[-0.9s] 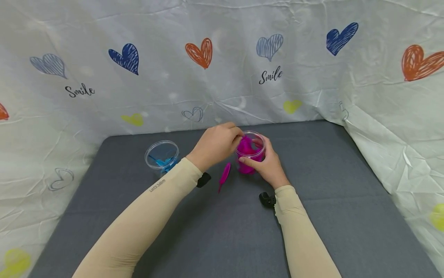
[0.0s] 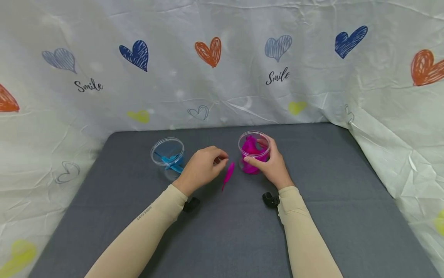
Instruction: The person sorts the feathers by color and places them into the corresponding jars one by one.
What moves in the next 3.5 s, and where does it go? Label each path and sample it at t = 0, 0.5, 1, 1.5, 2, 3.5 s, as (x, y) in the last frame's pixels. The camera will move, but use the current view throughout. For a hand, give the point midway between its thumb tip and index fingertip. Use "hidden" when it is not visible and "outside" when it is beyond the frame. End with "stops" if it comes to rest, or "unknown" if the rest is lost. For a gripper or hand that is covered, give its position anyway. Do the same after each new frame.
magenta feather: (228, 175) (228, 175) (228, 173) (230, 174) (228, 171) (248, 147)
left hand: (215, 161) (210, 181) (210, 189) (207, 190) (204, 186) (220, 148)

